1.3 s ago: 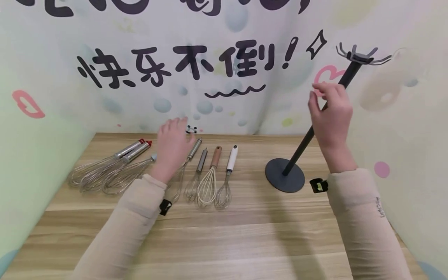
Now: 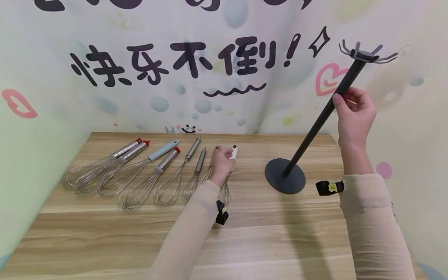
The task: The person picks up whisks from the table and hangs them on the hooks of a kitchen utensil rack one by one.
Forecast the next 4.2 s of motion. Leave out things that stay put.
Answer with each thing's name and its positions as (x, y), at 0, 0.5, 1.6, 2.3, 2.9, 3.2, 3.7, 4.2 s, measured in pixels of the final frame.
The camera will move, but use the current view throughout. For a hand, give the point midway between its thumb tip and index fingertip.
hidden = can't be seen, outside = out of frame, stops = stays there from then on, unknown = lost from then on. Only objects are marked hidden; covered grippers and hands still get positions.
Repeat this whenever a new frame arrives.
black utensil rack: (321, 119) (322, 119) (322, 119) (320, 121) (296, 124) (283, 124) (269, 128) (263, 128)
white-handled whisk: (230, 170) (230, 169) (238, 157) (243, 144) (238, 139) (232, 132) (231, 130) (234, 123)
left hand: (232, 155) (231, 161) (240, 144) (246, 127) (242, 117) (236, 111) (235, 106) (241, 97)
right hand: (338, 92) (337, 91) (337, 91) (334, 91) (309, 93) (294, 95) (279, 98) (270, 99)

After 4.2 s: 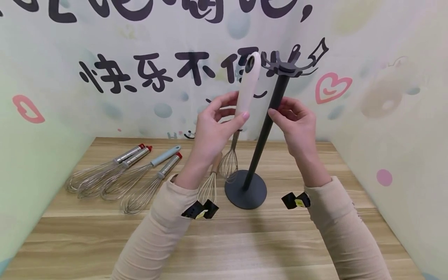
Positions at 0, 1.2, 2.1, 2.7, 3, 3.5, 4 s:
white-handled whisk: (238, 128) (238, 123) (241, 124) (242, 123) (244, 123) (243, 121) (243, 120)
left hand: (243, 103) (245, 98) (249, 98) (249, 102) (248, 103) (242, 106) (231, 110)

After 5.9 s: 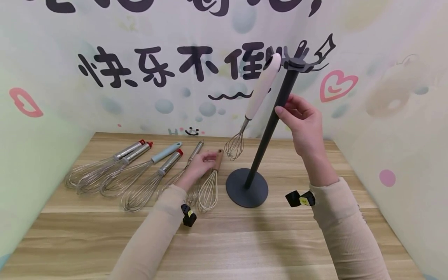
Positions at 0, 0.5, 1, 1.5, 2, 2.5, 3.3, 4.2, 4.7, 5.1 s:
wooden-handled whisk: (215, 171) (215, 171) (215, 170) (215, 170) (214, 167) (211, 161) (207, 149) (209, 134) (210, 130) (219, 128)
left hand: (217, 157) (219, 160) (217, 163) (218, 164) (215, 161) (211, 153) (206, 138) (207, 118) (210, 113) (217, 110)

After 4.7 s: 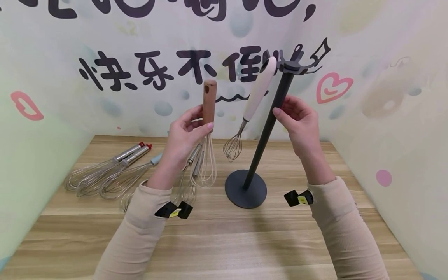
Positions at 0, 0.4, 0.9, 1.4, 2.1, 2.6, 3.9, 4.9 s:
black utensil rack: (267, 133) (265, 135) (262, 136) (259, 138) (253, 140) stops
wooden-handled whisk: (208, 131) (215, 128) (217, 125) (218, 122) (220, 120) (223, 117) (234, 118) (230, 113)
left hand: (208, 115) (215, 112) (217, 107) (218, 103) (222, 99) (226, 96) (236, 99) (217, 97)
right hand: (275, 104) (274, 106) (269, 106) (265, 108) (259, 112) (260, 113) (263, 113) (266, 103)

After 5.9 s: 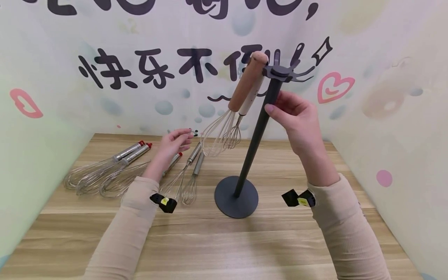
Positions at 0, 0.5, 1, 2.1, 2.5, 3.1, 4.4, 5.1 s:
small steel whisk with hanging loop: (195, 174) (195, 174) (195, 174) (195, 173) (196, 172) (195, 167) (177, 124) (204, 129)
left hand: (189, 133) (194, 149) (196, 154) (199, 163) (199, 164) (196, 159) (174, 108) (201, 107)

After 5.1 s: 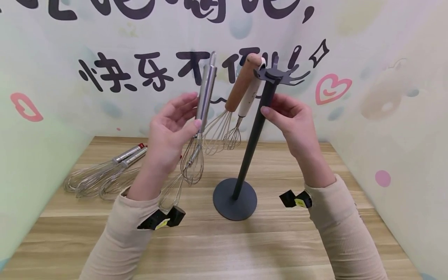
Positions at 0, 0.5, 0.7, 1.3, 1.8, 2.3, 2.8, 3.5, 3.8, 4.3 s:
small steel whisk with hanging loop: (199, 130) (217, 136) (216, 136) (222, 140) (227, 137) (235, 133) stops
left hand: (199, 109) (218, 119) (219, 119) (224, 123) (227, 121) (221, 119) (203, 122) (186, 146) (184, 154) (184, 159)
right hand: (263, 104) (261, 105) (259, 106) (259, 108) (263, 102) (261, 102) (259, 101) (261, 96) (264, 93) (265, 91)

